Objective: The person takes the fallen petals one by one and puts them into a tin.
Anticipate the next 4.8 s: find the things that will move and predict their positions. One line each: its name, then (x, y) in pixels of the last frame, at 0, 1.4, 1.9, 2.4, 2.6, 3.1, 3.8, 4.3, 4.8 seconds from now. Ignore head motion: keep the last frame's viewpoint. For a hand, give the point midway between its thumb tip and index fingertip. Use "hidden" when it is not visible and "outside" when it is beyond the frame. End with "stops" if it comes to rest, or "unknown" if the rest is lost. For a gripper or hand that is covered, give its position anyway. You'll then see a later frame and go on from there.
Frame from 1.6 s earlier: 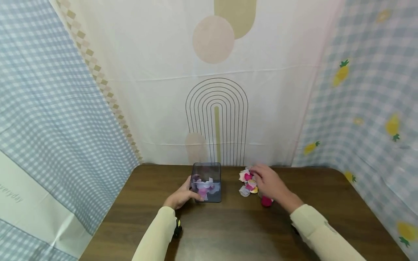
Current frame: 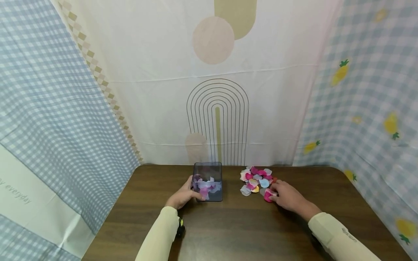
magenta and pale pink petals: (268, 196) (271, 197) (273, 197) (273, 198) (273, 197) (271, 195) (243, 181) (234, 180) (231, 177)
right hand: (271, 196) (272, 196) (275, 196) (276, 197) (277, 196) (274, 193) (247, 182) (238, 180) (233, 176)

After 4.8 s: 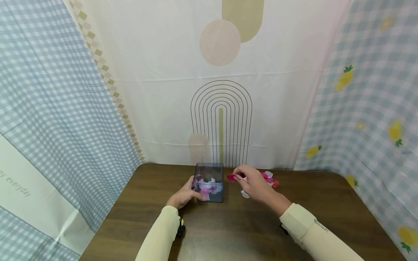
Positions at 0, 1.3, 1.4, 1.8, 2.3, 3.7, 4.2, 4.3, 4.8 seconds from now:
magenta and pale pink petals: (233, 178) (204, 174) (205, 174) (204, 176) (204, 177) hidden hidden hidden hidden
right hand: (234, 177) (207, 172) stops

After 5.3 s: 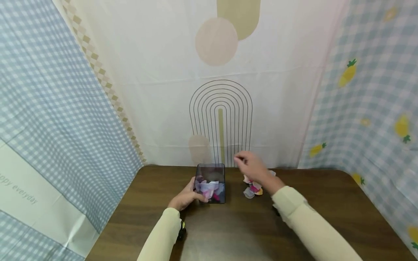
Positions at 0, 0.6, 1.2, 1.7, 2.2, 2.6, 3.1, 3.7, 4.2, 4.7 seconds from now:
light blue and whitish petals: (268, 186) (268, 186) (268, 186) (268, 186) (269, 187) (268, 186) (269, 186) (269, 186) (267, 184) (253, 177)
right hand: (234, 160) (279, 176) (281, 185) (273, 189) (273, 191) (273, 191) (271, 187) (270, 189) (268, 186) (254, 180)

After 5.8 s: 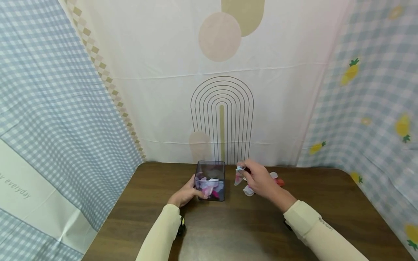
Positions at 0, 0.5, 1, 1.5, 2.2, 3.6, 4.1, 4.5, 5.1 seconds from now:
light blue and whitish petals: (239, 173) (221, 163) (213, 162) (213, 161) (210, 168) (207, 177) stops
right hand: (240, 170) (221, 161) (214, 160) (212, 160) (212, 169) (208, 172) (207, 169) (236, 161) (289, 172)

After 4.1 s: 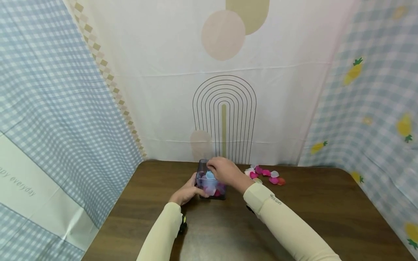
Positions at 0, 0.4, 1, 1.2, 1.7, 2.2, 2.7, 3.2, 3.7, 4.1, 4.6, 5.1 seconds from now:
yellow and pink petals: hidden (258, 188) (258, 188) (258, 188) (258, 188) (258, 188) (254, 185) (254, 184) (254, 184) (257, 181) (246, 176) (241, 177)
right hand: (209, 168) (238, 160) (291, 171) (292, 176) (278, 183) (254, 185) (254, 187) (255, 188) (254, 186) (257, 179) (244, 173) (239, 176)

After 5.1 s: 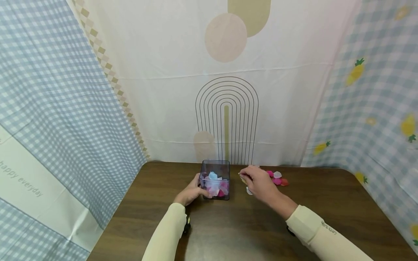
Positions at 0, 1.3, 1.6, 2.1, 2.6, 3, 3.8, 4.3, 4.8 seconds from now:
yellow and pink petals: (243, 177) (215, 170) (212, 174) (212, 174) (211, 176) (211, 180) (213, 182) stops
right hand: (241, 176) (213, 167) (211, 172) (211, 172) (212, 173) (210, 172) (207, 172) (212, 164) (253, 174)

